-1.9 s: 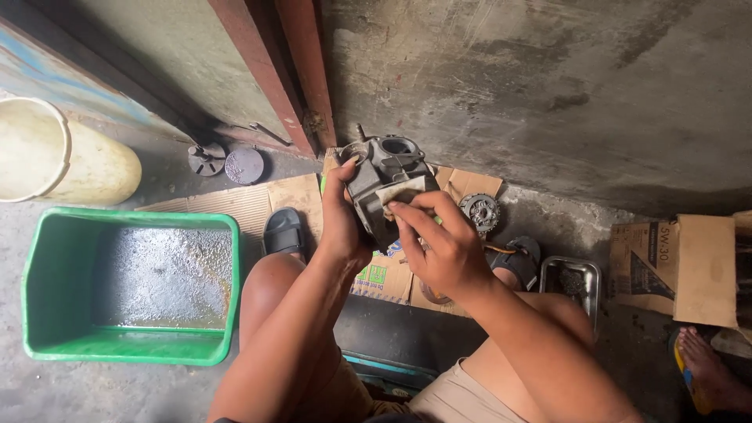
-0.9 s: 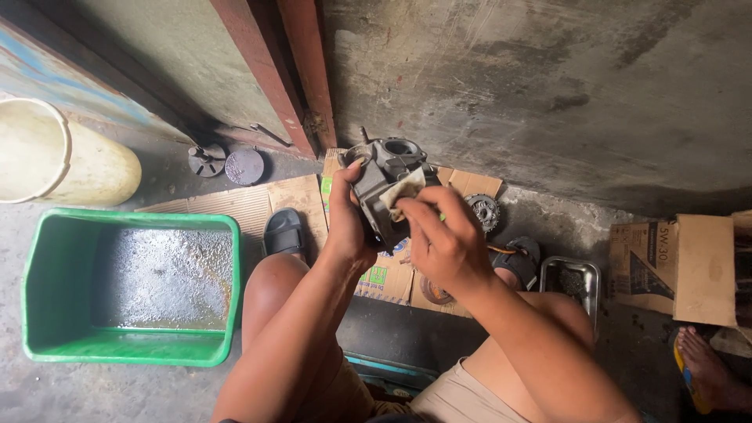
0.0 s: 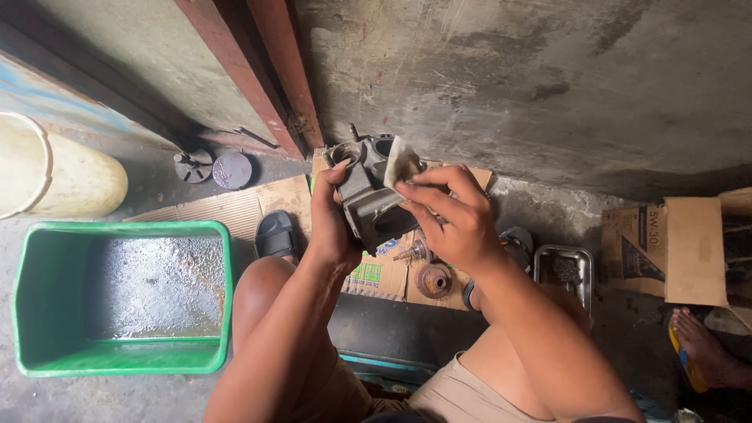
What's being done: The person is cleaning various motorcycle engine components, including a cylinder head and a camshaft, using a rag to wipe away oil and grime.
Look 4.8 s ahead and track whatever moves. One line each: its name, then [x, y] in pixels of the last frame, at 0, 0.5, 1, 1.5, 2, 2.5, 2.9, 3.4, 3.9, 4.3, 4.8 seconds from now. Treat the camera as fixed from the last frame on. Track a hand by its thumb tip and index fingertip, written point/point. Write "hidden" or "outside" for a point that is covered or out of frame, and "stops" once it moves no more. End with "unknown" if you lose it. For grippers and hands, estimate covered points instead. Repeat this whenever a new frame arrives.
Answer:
grey metal cylinder head: [378, 192] [379, 189] [385, 195] [385, 194] [375, 174] [368, 179] [374, 179] [379, 178] [379, 177] [400, 180] [426, 177]
small dirty beige rag: [401, 165] [428, 173] [410, 153] [432, 168] hidden hidden hidden hidden hidden hidden [440, 186]
left hand: [351, 158]/[387, 160] [338, 157]/[376, 157] [358, 163]/[394, 166] [343, 158]/[387, 157] [319, 155]/[366, 147] [315, 151]/[361, 151] [326, 156]/[368, 155] [333, 152]/[377, 151] [338, 155]/[367, 147] [358, 167]/[365, 180] [355, 191]/[350, 175]
right hand: [405, 198]/[401, 190] [442, 170]/[439, 184] [417, 192]/[403, 165] [452, 173]/[436, 191] [376, 234]/[380, 208] [365, 246]/[375, 222] [357, 250]/[367, 211] [385, 246]/[391, 221] [381, 253]/[388, 227] [394, 212]/[400, 199] [441, 201]/[455, 199]

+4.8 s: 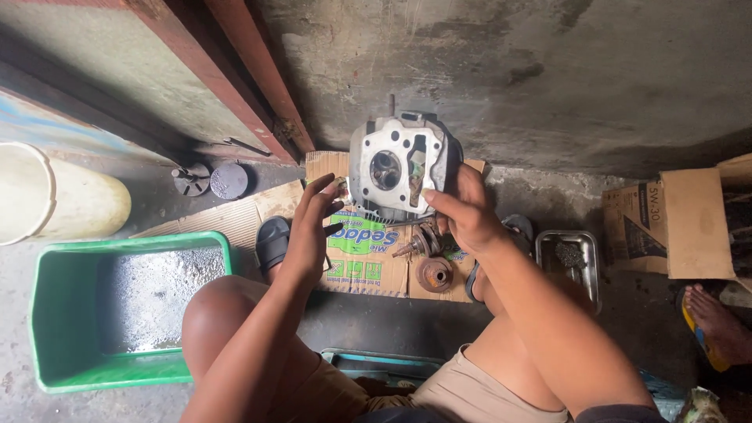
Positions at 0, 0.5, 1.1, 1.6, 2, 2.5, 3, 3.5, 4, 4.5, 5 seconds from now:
grey metal cylinder head: [402, 168] [397, 193] [378, 225] [361, 229] [351, 210] [356, 209] [369, 207] [364, 208] [371, 210] [368, 215] [366, 222]
small dirty beige rag: [416, 176] [419, 210] [407, 233] [394, 232] [398, 174] [409, 181] [421, 167] [426, 188] [430, 178] [423, 183] [427, 192]
left hand: [333, 188]/[333, 174] [352, 175]/[382, 174] [328, 223]/[359, 206] [300, 226]/[337, 212] [300, 206]/[327, 201] [314, 197]/[338, 193] [329, 205]/[353, 199] [324, 210]/[342, 195] [334, 214]/[329, 171] [332, 218]/[335, 172] [324, 216]/[333, 177]
right hand: [418, 191]/[432, 188] [433, 227]/[435, 222] [433, 260]/[418, 250] [415, 222]/[400, 222] [415, 198]/[417, 199] [419, 192]/[412, 211] [435, 174]/[437, 210] [428, 188]/[417, 203] [441, 179]/[434, 198] [431, 171]/[429, 217] [422, 178]/[427, 219]

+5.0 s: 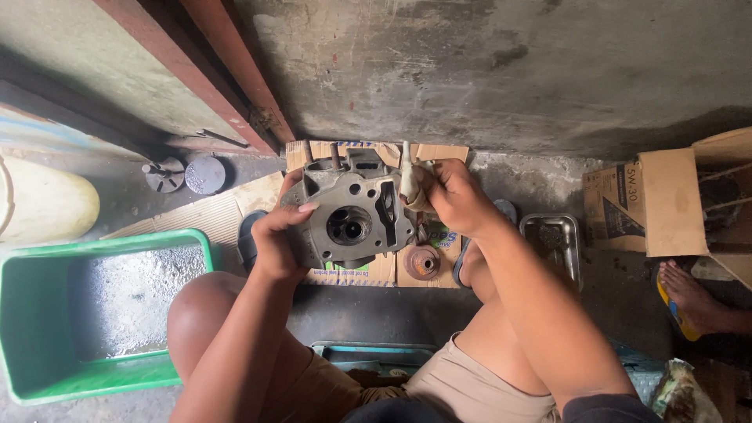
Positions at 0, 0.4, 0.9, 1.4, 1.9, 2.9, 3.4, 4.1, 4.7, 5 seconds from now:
grey metal cylinder head: [351, 214] [351, 211] [350, 209] [353, 198] [368, 202] [348, 183] stops
small dirty beige rag: [412, 180] [415, 177] [410, 172] [405, 155] [415, 141] [378, 170] [346, 181] [342, 182] [361, 164] [343, 182]
left hand: [307, 209]/[315, 168] [309, 205]/[316, 161] [305, 202]/[312, 174] [319, 186]/[327, 172] [356, 203]/[368, 197] [313, 178]/[330, 168] [317, 176]/[331, 167] [317, 181]/[310, 172] [326, 176]/[309, 172] [328, 180]/[310, 175]
right hand: [407, 166]/[413, 208] [407, 167]/[409, 201] [407, 166]/[411, 204] [409, 159]/[398, 179] [429, 145]/[425, 175] [393, 177]/[395, 183] [359, 201]/[358, 200] [355, 212]/[348, 203] [358, 201]/[360, 185] [360, 213]/[357, 211]

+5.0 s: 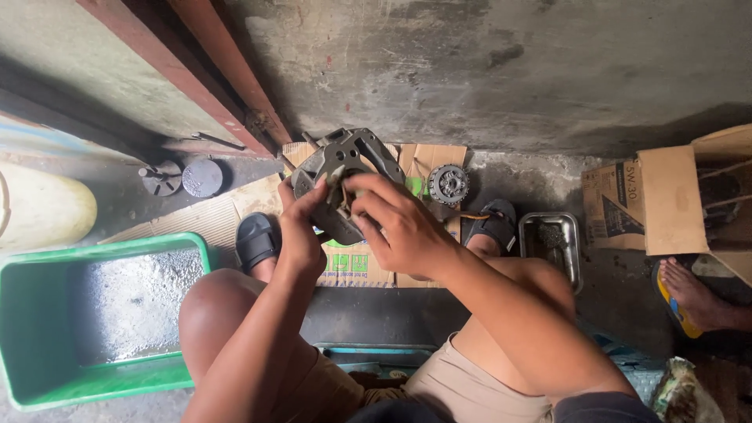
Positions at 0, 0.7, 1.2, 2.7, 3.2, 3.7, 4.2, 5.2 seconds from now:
grey metal cylinder head: [348, 183] [351, 196] [349, 187] [352, 190] [384, 175] [393, 163] [399, 197] [354, 241]
small dirty beige rag: [340, 186] [356, 198] [362, 199] hidden [411, 149] [426, 143] [424, 173] hidden
left hand: [325, 184]/[307, 178] [336, 189]/[312, 177] [332, 178]/[311, 169] [321, 177]/[334, 179] [348, 185]/[340, 174] [351, 188]/[339, 178] [349, 206]/[319, 174] [312, 256]/[298, 216]
right hand: [357, 217]/[355, 215] [368, 203]/[358, 201] [380, 200]/[363, 197] [351, 239]/[363, 187] [360, 193]/[404, 152] [371, 168]/[414, 141] [378, 196]/[416, 169] [340, 270]/[346, 242]

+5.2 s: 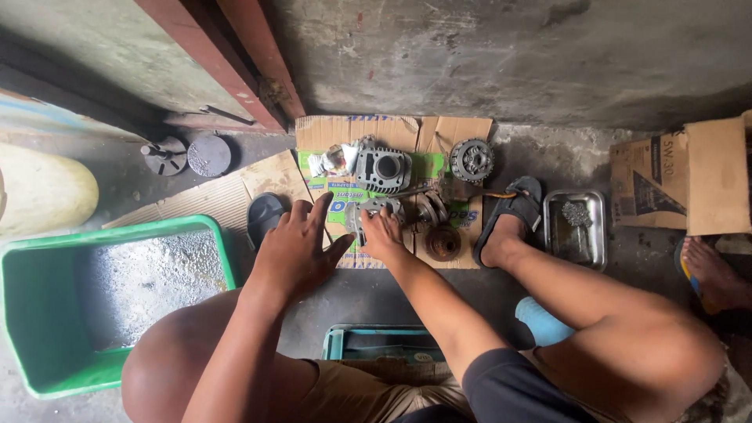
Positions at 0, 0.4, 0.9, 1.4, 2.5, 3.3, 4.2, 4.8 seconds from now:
small dirty beige rag: hidden hidden [381, 218] [469, 199] [468, 152] [423, 181] [501, 176] [483, 147]
left hand: [346, 240]/[328, 196] [351, 246]/[333, 202] [367, 248]/[354, 211] [357, 253]/[350, 226] [387, 190]/[375, 166] [399, 184]/[385, 158] [434, 180]/[398, 152] [481, 234]/[466, 195]
right hand: [360, 250]/[366, 220] [361, 242]/[366, 218] [380, 225]/[382, 218] [469, 205]/[467, 196] [477, 153]/[464, 134] [433, 188]/[417, 173] [517, 171]/[501, 167] [505, 145]/[485, 147]

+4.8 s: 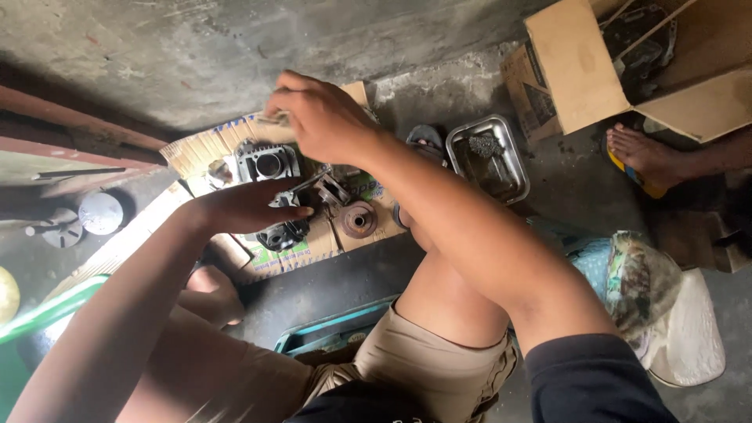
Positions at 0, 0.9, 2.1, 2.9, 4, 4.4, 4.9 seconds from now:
small dirty beige rag: [273, 125] [198, 99] hidden hidden [206, 103] [196, 132] [266, 139]
left hand: [310, 211]/[308, 173] [289, 148]/[234, 76] [206, 134]/[198, 98] [168, 88]/[220, 93] [160, 120]/[169, 136] [174, 129]/[175, 155] [177, 129]/[183, 145]
right hand: [297, 114]/[275, 123] [197, 115]/[197, 87] [127, 189]/[135, 162] [174, 120]/[144, 84] [221, 90]/[199, 83] [218, 123]/[189, 128] [270, 115]/[266, 129]

